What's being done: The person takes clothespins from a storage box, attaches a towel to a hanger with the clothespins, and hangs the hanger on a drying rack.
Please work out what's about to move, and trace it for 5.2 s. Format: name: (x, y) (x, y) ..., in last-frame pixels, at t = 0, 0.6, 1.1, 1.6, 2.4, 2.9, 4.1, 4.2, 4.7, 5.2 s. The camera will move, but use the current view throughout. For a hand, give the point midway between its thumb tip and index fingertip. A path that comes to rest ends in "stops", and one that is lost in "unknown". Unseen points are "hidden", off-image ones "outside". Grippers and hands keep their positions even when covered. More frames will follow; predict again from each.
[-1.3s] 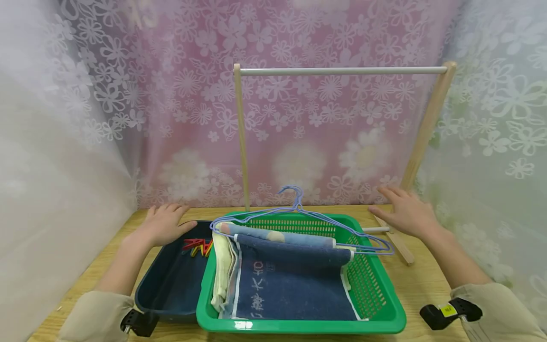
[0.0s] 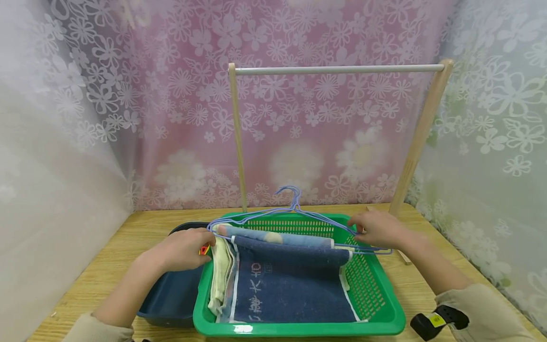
blue wire hanger: (294, 210) (295, 209) (294, 207) (296, 204) (297, 192) (298, 186) (307, 181) (313, 177) (338, 155) (346, 147)
navy towel with white trim: (291, 280) (291, 280) (291, 280) (291, 280) (291, 284) (292, 284) (295, 279) (295, 278) (301, 271) (304, 267)
right hand: (356, 233) (361, 235) (357, 233) (362, 230) (365, 229) (366, 227) (382, 215) (386, 214) (406, 207) (416, 202)

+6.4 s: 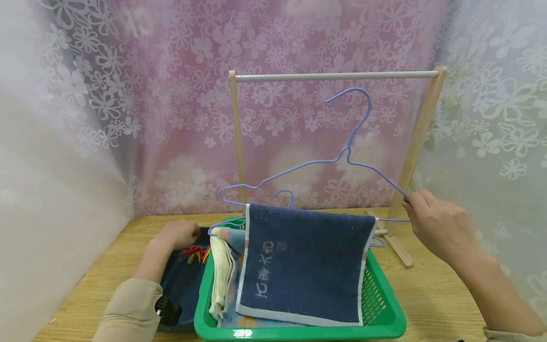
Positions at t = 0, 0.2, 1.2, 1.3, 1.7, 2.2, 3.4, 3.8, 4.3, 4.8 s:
red clothespin: (191, 251) (191, 251) (191, 251) (191, 251) (193, 252) (196, 253) (195, 246) (192, 236) (191, 223) (192, 218)
left hand: (203, 239) (203, 238) (209, 245) (209, 248) (207, 252) (201, 254) (202, 248) (201, 237) (200, 225) (202, 220)

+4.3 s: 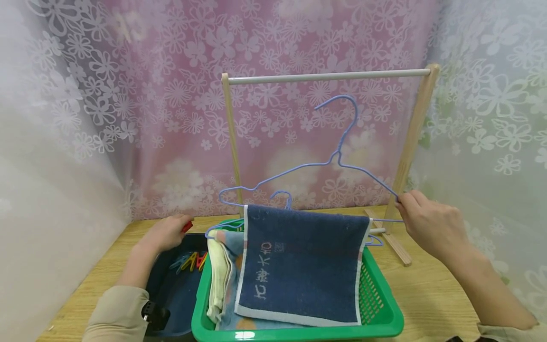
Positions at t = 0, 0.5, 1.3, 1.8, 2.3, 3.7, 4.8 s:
blue wire hanger: (338, 154) (336, 154) (334, 155) (333, 155) (331, 156) (327, 154) (326, 154)
red clothespin: (187, 226) (189, 221) (191, 218) (193, 218) (195, 219) (226, 214) (274, 202)
left hand: (197, 228) (199, 222) (196, 221) (199, 222) (200, 223) (229, 214) (284, 200)

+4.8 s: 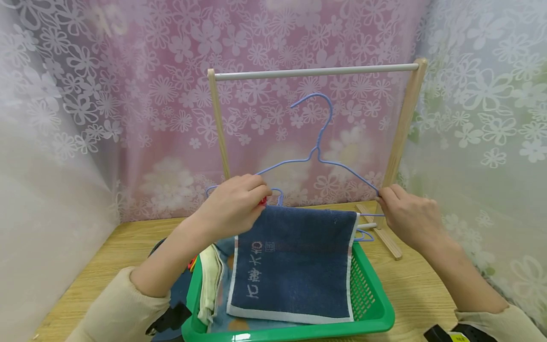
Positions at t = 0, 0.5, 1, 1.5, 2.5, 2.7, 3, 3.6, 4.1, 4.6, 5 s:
red clothespin: (263, 201) hidden hidden hidden hidden hidden hidden hidden hidden (349, 214) (347, 207)
left hand: (274, 199) (300, 201) (317, 199) (339, 205) (353, 207) (353, 206) (354, 205) (358, 203) (357, 204) (352, 203) (335, 210)

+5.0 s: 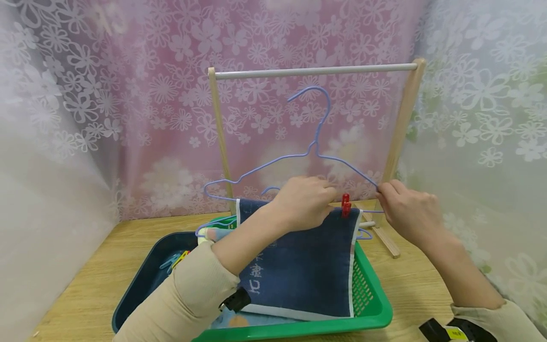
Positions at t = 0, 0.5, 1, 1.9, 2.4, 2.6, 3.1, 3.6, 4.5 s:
left hand: (334, 208) (301, 217) (262, 226) (204, 227) (190, 229) (189, 231) (190, 242) (189, 246) (197, 258)

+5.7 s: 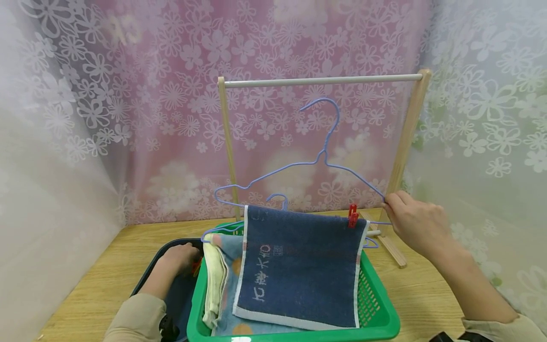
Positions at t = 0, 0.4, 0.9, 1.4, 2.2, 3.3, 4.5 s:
red clothespin: (196, 268) (195, 268) (193, 268) (192, 268) (193, 257) (189, 236) (178, 220)
left hand: (198, 266) (198, 268) (193, 270) (195, 266) (195, 258) (189, 240) (187, 219)

